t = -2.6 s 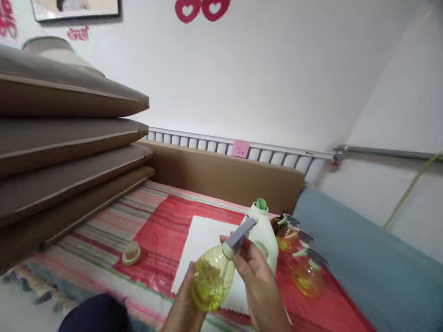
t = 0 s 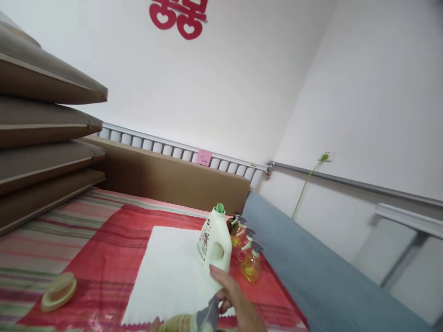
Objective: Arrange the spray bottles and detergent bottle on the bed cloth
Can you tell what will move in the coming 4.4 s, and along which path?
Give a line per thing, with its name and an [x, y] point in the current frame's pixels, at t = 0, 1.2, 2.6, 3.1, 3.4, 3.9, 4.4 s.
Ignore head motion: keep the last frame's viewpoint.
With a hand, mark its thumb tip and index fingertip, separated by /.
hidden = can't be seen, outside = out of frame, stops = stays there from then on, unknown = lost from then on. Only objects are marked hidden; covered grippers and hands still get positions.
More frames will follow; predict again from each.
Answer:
yellow spray bottle with grey trigger: [186, 324] [263, 283] stops
white cloth with zigzag edge: [173, 275] [173, 275] [173, 275] [173, 275] [173, 275] [185, 260] [179, 261]
right hand: [210, 331]/[205, 282] [264, 257]/[266, 258] unknown

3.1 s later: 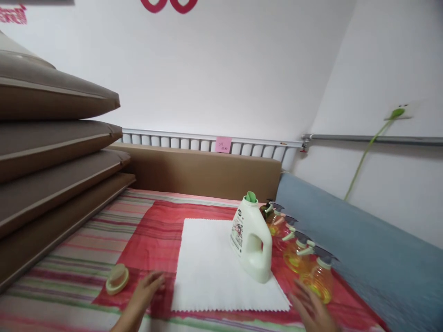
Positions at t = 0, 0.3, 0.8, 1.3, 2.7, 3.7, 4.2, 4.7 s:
white detergent bottle: [251, 239] [251, 239] [253, 236] [243, 233] hidden [231, 214] stops
white cloth with zigzag edge: [218, 266] [218, 266] [219, 259] [214, 258] [213, 263] stops
red plastic sheet: [158, 251] [158, 251] [158, 251] [158, 251] [161, 264] [157, 246] [155, 239] [155, 239]
right hand: [293, 293]/[293, 283] [262, 241]/[267, 238] [255, 240]/[261, 250] [245, 235]/[250, 246] unknown

